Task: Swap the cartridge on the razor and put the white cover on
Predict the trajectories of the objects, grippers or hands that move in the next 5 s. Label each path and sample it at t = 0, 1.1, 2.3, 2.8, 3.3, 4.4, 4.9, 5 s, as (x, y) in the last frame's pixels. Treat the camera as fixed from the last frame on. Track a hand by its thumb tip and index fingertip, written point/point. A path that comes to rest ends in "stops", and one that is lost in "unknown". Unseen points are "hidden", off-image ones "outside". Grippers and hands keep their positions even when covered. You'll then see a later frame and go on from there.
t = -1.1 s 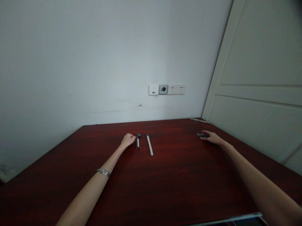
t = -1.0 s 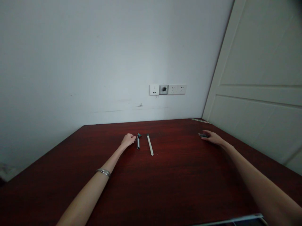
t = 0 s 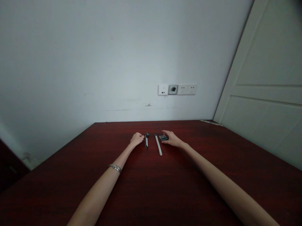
black and silver razor handle: (147, 142) (147, 142) (147, 142) (147, 142) (147, 140) (158, 134) stops
dark razor cartridge: (148, 134) (148, 134) (148, 134) (148, 134) (148, 134) (161, 123) stops
left hand: (143, 137)/(143, 141) (143, 137)/(143, 141) (143, 138)/(143, 141) (149, 142)/(145, 143) (148, 141)/(145, 143) (159, 135)/(157, 140) (159, 144)/(158, 144) (156, 141)/(156, 142)
right hand: (163, 142)/(161, 131) (161, 143)/(161, 133) (172, 137)/(171, 137) (172, 137)/(171, 137) (172, 137)/(171, 137) (160, 132)/(159, 130) (160, 132)/(161, 131) (160, 131)/(162, 131)

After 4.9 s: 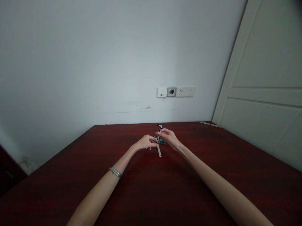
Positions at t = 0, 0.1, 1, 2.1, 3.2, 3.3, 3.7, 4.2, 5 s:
black and silver razor handle: (159, 134) (159, 134) (157, 143) (159, 143) (163, 140) (163, 140) (163, 141) (162, 139) (160, 134)
dark razor cartridge: (159, 125) (160, 125) (153, 133) (155, 133) (143, 137) (143, 137) (147, 143) stops
left hand: (158, 145)/(157, 146) (156, 143)/(155, 144) (148, 123)/(158, 127) (151, 126)/(161, 130) (140, 128)/(148, 130) (141, 128)/(148, 131) (142, 129)/(149, 133) (143, 128)/(148, 130) (160, 140)/(162, 136)
right hand: (159, 133)/(161, 133) (159, 133)/(161, 133) (155, 134)/(154, 140) (156, 133)/(156, 140) (161, 130)/(158, 138) (160, 131)/(158, 138) (160, 131)/(158, 138) (161, 131)/(158, 136) (159, 133)/(159, 131)

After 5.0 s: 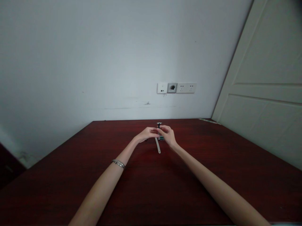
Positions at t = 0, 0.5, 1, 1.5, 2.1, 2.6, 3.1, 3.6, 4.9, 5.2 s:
black and silver razor handle: (159, 130) (152, 130) (152, 131) (151, 130) stops
white toothbrush: (158, 144) (158, 144) (157, 143) (158, 139) (170, 119) (160, 122) (163, 123) (165, 124) (164, 124) (160, 124)
left hand: (159, 137)/(162, 132) (156, 133)/(157, 133) (156, 133)/(157, 134) (155, 132)/(156, 132) (153, 130)/(154, 128) (152, 130)/(153, 128) (152, 130)/(153, 130) stops
right hand: (158, 129)/(158, 127) (161, 130)/(159, 129) (155, 142)/(157, 139) (158, 139)/(158, 132) (172, 123)/(169, 119) (172, 127)/(161, 121) (173, 127)/(164, 122) (174, 127)/(164, 123) (173, 127)/(164, 123) (171, 128)/(162, 123)

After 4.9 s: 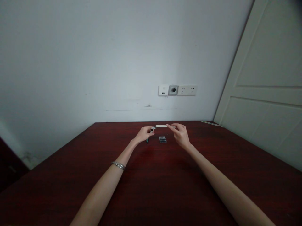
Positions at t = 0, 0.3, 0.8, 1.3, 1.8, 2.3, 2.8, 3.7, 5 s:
white toothbrush: (166, 126) (162, 126) (163, 128) (165, 127) (167, 126) (168, 126) (169, 125) (161, 129) (162, 128)
right hand: (175, 130)/(166, 125) (172, 130)/(164, 125) (172, 130)/(163, 127) (174, 130)/(165, 126) (176, 129)/(167, 124) (176, 129)/(168, 124) (177, 129)/(169, 124) (164, 133)/(161, 128) (167, 133)/(164, 127)

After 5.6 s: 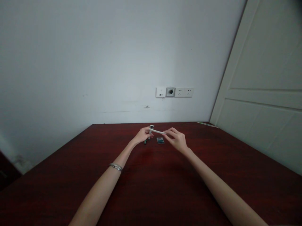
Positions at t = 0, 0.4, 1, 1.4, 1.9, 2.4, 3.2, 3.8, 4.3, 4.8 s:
white toothbrush: (160, 132) (160, 133) (163, 130) (160, 133) (162, 133) (162, 133) (165, 130) (160, 134) (166, 128) (164, 130)
right hand: (165, 135)/(163, 132) (165, 136)/(163, 133) (167, 134)/(166, 131) (165, 136)/(163, 133) (165, 136)/(164, 134) (165, 135)/(163, 133) (169, 133)/(167, 131) (164, 136)/(163, 134) (169, 131)/(168, 130) (167, 132)/(166, 131)

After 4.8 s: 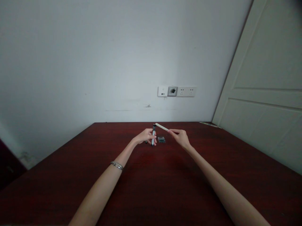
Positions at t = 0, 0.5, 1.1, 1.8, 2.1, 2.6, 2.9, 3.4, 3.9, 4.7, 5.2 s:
black and silver razor handle: (153, 136) (150, 135) (149, 134) (149, 134) (149, 134) (148, 133) (148, 133) (148, 134) (149, 134) (149, 126) (150, 126)
white toothbrush: (165, 129) (166, 128) (159, 125) (159, 124) (159, 124) (160, 123) (159, 124) (159, 123) (159, 122) (163, 122) (162, 126)
left hand: (157, 137)/(155, 136) (154, 136)/(152, 135) (153, 136)/(151, 135) (153, 135)/(151, 135) (153, 135)/(151, 134) (152, 133)/(150, 133) (152, 134)/(150, 133) (153, 135)/(150, 134) (152, 136)/(150, 134) (152, 130)/(154, 128) (152, 132)/(154, 129)
right hand: (169, 131)/(167, 131) (170, 130)/(169, 131) (162, 126)/(163, 127) (160, 125)/(162, 126) (161, 125)/(162, 125) (161, 124)/(162, 125) (160, 125)/(162, 126) (160, 124)/(162, 125) (160, 123)/(162, 124) (168, 123)/(164, 121) (167, 125)/(163, 124)

